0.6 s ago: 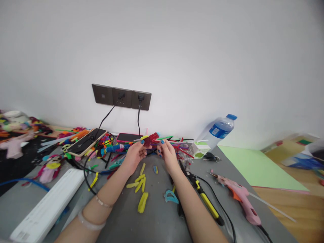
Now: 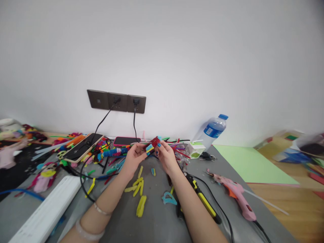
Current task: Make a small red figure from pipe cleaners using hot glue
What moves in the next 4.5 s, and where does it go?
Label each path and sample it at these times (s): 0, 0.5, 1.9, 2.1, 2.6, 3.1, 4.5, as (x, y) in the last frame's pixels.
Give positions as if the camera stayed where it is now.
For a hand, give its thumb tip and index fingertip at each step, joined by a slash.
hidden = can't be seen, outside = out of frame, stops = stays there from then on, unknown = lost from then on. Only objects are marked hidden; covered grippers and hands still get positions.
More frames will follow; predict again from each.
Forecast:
left hand: (150, 153)/(145, 148) (152, 155)/(147, 143) (149, 151)/(147, 143) (149, 151)/(147, 143) (150, 152)/(147, 144) (149, 152)/(146, 144) (147, 150)/(148, 141)

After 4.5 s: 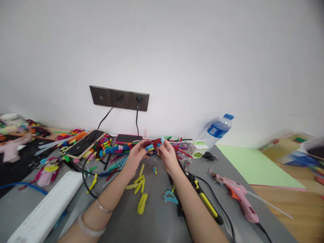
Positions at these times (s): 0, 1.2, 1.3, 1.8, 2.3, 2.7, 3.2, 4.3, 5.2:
left hand: (149, 148)/(150, 140) (150, 149)/(144, 139) (150, 149)/(146, 141) (150, 148)/(145, 140) (152, 148)/(150, 142) (152, 149)/(151, 144) (152, 149)/(151, 144) (153, 151)/(152, 144) (153, 152)/(153, 147)

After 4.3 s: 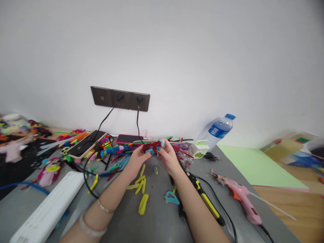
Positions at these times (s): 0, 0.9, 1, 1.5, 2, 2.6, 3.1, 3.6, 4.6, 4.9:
red pipe cleaner figure: (153, 146) (153, 147) (153, 147) (153, 147) (154, 147) (154, 145) (154, 146) (160, 144) (154, 143) (157, 145)
left hand: (154, 151)/(153, 145) (154, 152)/(153, 147) (154, 152)/(153, 147) (154, 152)/(153, 147) (154, 152)/(153, 147) (156, 151)/(155, 145) (153, 149)/(155, 147) (154, 153)/(153, 142) (147, 144)/(148, 148) (149, 147)/(152, 150)
right hand: (157, 147)/(159, 145) (157, 148)/(159, 145) (157, 148)/(159, 145) (156, 148)/(159, 145) (157, 148)/(159, 145) (157, 145)/(160, 146) (158, 146)/(159, 146) (165, 141)/(166, 143) (159, 144)/(158, 141) (164, 143)/(161, 143)

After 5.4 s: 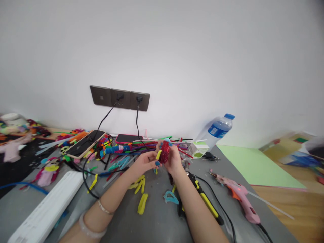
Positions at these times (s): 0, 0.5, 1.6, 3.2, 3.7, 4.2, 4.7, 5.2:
red pipe cleaner figure: (164, 151) (159, 148) (155, 148) stops
pink hot glue gun: (237, 191) (237, 191) (237, 191) (236, 190) (275, 179) (199, 140) (179, 155) (178, 156)
left hand: (161, 162)/(161, 161) (159, 157)/(160, 156) (151, 155)/(152, 147) (147, 150)/(147, 144) (149, 150)/(148, 145) (148, 151)/(148, 145) (147, 152)/(149, 146) (149, 153)/(150, 147)
right hand: (167, 142)/(163, 147) (165, 143)/(162, 143) (162, 140)/(163, 148) (239, 199)/(249, 212) (261, 186)/(258, 187) (200, 147)/(186, 153) (177, 162)/(173, 169) (174, 163)/(176, 173)

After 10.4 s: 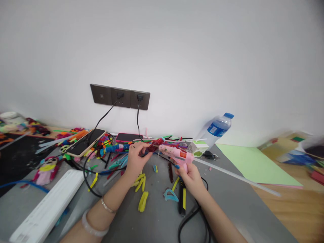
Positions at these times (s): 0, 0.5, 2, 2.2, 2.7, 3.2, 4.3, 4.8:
pink hot glue gun: (180, 155) (181, 154) (183, 154) (184, 153) (183, 154) (185, 153) (214, 146) (238, 182)
right hand: (175, 164)/(179, 174) (176, 163)/(181, 172) (177, 162)/(181, 173) (177, 162)/(181, 172) (176, 163)/(177, 166) (177, 162)/(176, 168) (218, 152)/(214, 167) (231, 187)/(237, 193)

